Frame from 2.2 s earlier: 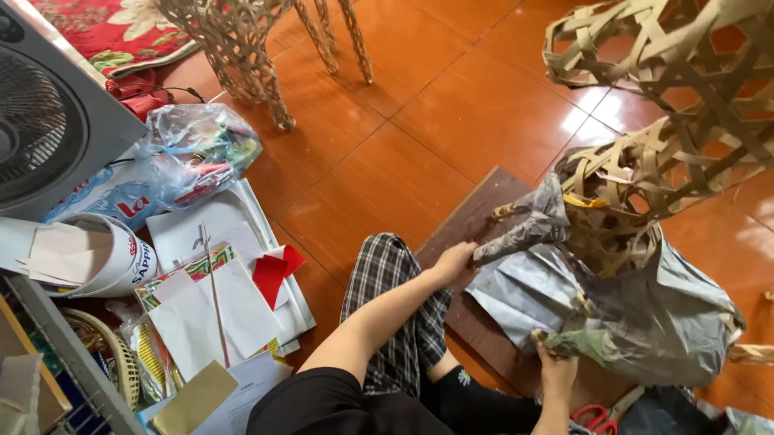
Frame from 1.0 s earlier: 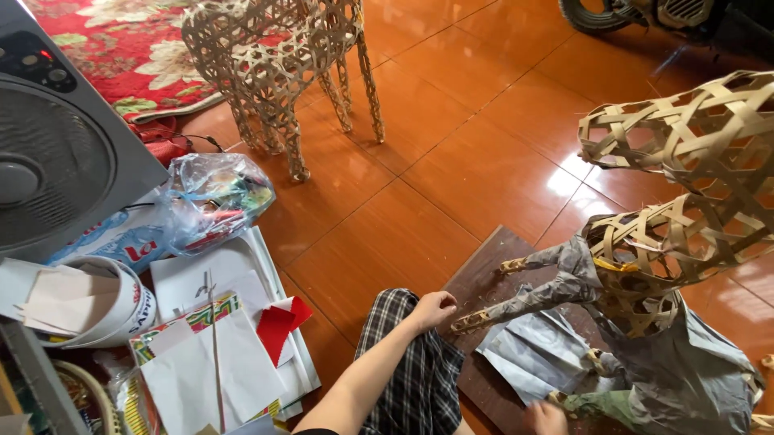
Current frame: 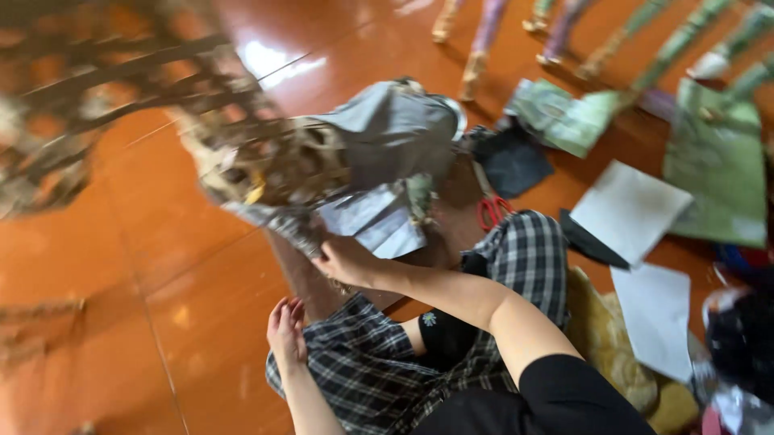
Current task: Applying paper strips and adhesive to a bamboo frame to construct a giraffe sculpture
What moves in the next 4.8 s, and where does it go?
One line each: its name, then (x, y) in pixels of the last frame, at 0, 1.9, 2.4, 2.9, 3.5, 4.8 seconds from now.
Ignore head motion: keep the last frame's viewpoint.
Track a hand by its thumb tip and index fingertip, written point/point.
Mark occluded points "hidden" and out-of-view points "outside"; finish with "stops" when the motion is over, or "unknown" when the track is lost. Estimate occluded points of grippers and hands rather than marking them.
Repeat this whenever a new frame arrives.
bamboo giraffe frame partly covered in grey paper: (296, 157) outside outside outside (529, 80) (329, 167)
right hand: (317, 261)/(322, 258) (660, 140)/(694, 118) (653, 140)/(695, 122) (655, 142)/(684, 119) (486, 170)/(493, 144) (408, 220)/(422, 198)

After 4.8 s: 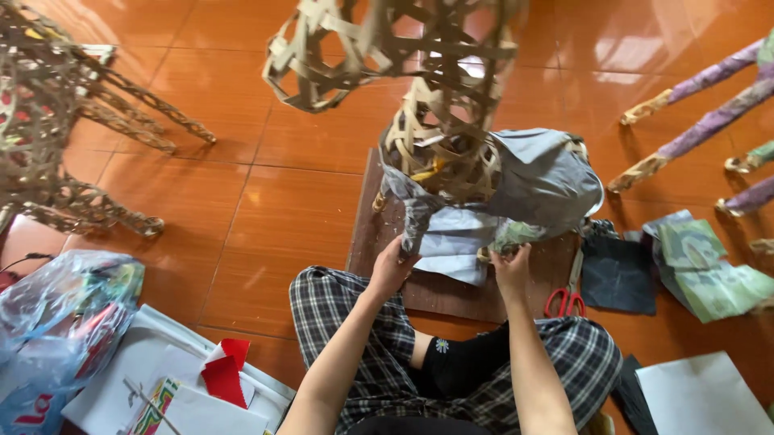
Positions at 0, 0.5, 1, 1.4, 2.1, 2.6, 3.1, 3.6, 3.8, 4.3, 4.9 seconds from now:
bamboo giraffe frame partly covered in grey paper: (466, 163) (468, 163) (461, 162) (469, 159) (495, 176) (388, 244) (388, 244) (388, 244) (388, 244) (388, 244) (481, 153)
thin yellow tie strip: hidden hidden hidden hidden hidden (269, 434) (269, 434) (278, 430) (267, 420) (371, 257) (483, 159)
left hand: (424, 259)/(411, 233) (415, 255)/(405, 231) (394, 236)/(389, 217) (428, 148)/(434, 159) (347, 215)/(353, 201) (241, 418)/(240, 429) outside (315, 434)/(311, 433) (320, 413)/(321, 414) (387, 261)/(381, 255) (444, 163)/(446, 152)
right hand: (489, 249)/(514, 239) (504, 252)/(528, 246) (502, 255)/(524, 249) (505, 252)/(532, 240) (527, 261)/(561, 245) (538, 266)/(538, 262) (522, 254)/(525, 261) (503, 264)/(512, 272) (502, 265)/(509, 266) (395, 271)/(398, 256) (493, 176)/(491, 180)

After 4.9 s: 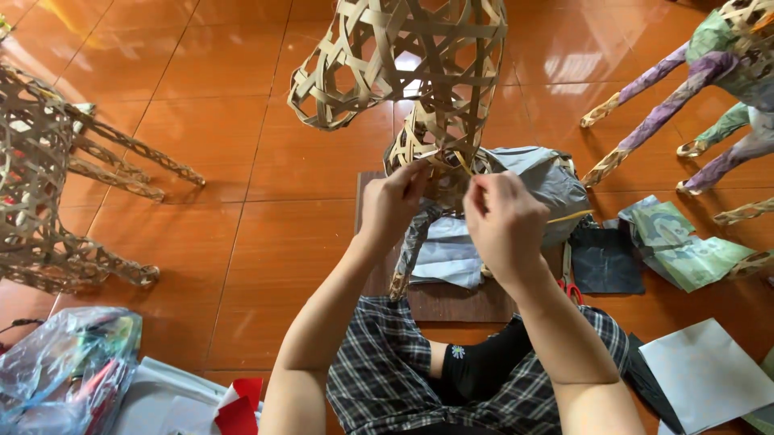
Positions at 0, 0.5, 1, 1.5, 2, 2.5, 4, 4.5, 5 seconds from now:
bamboo giraffe frame partly covered in grey paper: (457, 163) (456, 143) (448, 146) (453, 147) (449, 143) (450, 149) (448, 167) (456, 166) (461, 182)
thin yellow tie strip: (462, 164) (438, 162) (425, 161) (430, 165) (442, 163) (449, 160) (456, 190) (465, 192) (471, 207)
left hand: (426, 174)/(426, 165) (433, 179)/(441, 168) (421, 166)/(419, 158) (422, 162)/(420, 167) (444, 173)/(442, 165) (440, 179)/(444, 178) (370, 187)/(364, 198) (446, 205)/(430, 201) (462, 212)/(468, 205)
right hand: (473, 180)/(472, 184) (435, 169)/(436, 163) (430, 167)/(424, 174) (437, 169)/(447, 166) (459, 176)/(446, 156) (437, 192)/(428, 180) (480, 168)/(476, 167) (473, 195)/(470, 192) (477, 214)/(474, 210)

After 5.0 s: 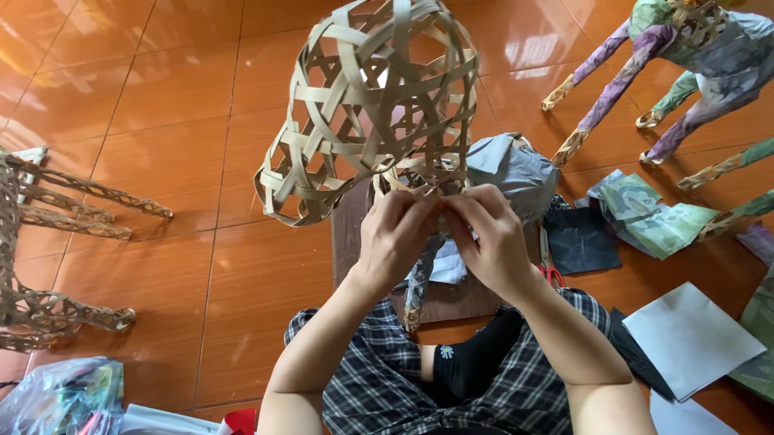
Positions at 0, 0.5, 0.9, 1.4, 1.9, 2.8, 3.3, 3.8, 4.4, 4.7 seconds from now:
bamboo giraffe frame partly covered in grey paper: (429, 175) (423, 172) (417, 178) (421, 178) (417, 181) stops
thin yellow tie strip: (435, 199) (423, 204) (423, 211) (421, 210) (414, 208) (411, 222) (409, 196) (455, 194) (402, 204) (409, 214)
left hand: (433, 205)/(437, 198) (428, 217)/(426, 207) (431, 229)/(425, 209) (413, 234)/(405, 241) (387, 215)/(405, 239) (414, 247)/(405, 246) (413, 253)/(411, 224) (416, 235)/(408, 245) (400, 223)/(396, 187) (400, 219)/(396, 205)
right hand: (447, 204)/(443, 201) (424, 212)/(428, 205) (428, 207)/(432, 211) (436, 199)/(448, 202) (436, 207)/(446, 213) (441, 246)/(429, 245) (427, 255)/(427, 255) (433, 222)/(413, 219) (420, 226)/(413, 224) (413, 232)/(412, 231)

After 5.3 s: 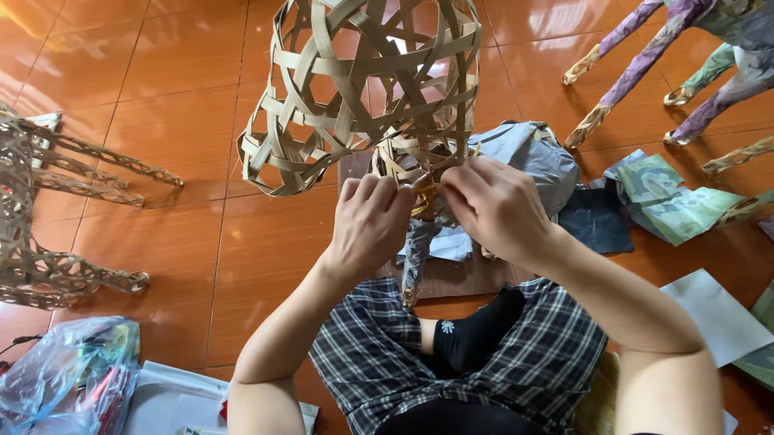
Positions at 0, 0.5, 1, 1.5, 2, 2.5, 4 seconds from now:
bamboo giraffe frame partly covered in grey paper: (429, 155) (424, 156) (391, 183) (392, 182) (435, 177) (431, 181) (376, 201)
red-handled scissors: (557, 247) (557, 247) (543, 223) (539, 228) (533, 292) (445, 244) (514, 245)
thin yellow tie strip: (428, 187) (416, 178) (428, 167) (402, 172) (411, 194) (399, 214) (483, 341)
left hand: (406, 190)/(405, 201) (413, 193)/(402, 194) (374, 200)/(366, 208) (368, 212)/(364, 213) (407, 215)/(401, 213) (406, 220)/(401, 226) (463, 327)/(461, 324)
right hand: (446, 183)/(443, 180) (410, 238)/(405, 239) (518, 253)/(524, 254) (531, 239)/(542, 225) (545, 310)/(513, 291) (487, 245)/(438, 261) (467, 308)/(463, 307)

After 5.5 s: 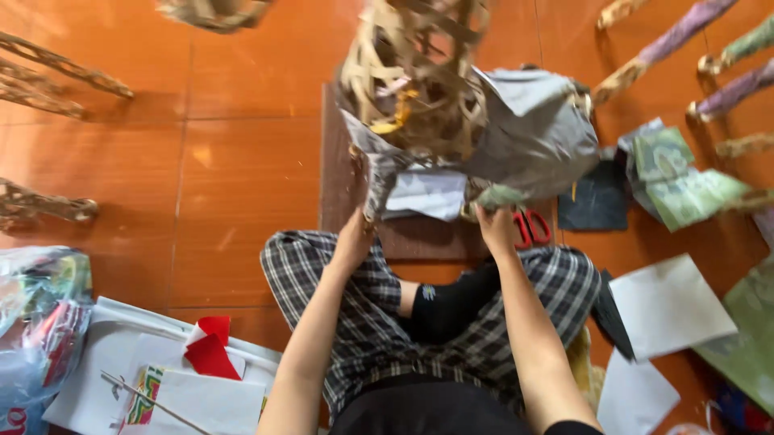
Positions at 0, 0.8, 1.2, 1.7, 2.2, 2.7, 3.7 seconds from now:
bamboo giraffe frame partly covered in grey paper: (441, 109) (440, 104) (438, 109) (414, 33) outside (680, 19) outside
left hand: (375, 231)/(369, 207) (379, 235)/(370, 208) (373, 230)/(366, 208) (325, 254)/(308, 203) (309, 265)/(296, 225) (423, 260)/(423, 212) (335, 246)/(331, 231)
right hand: (473, 201)/(488, 202) (474, 207)/(494, 199) (476, 208)/(494, 197) (424, 180)/(433, 165) (431, 190)/(443, 165) (514, 225)/(548, 177) (722, 240)/outside

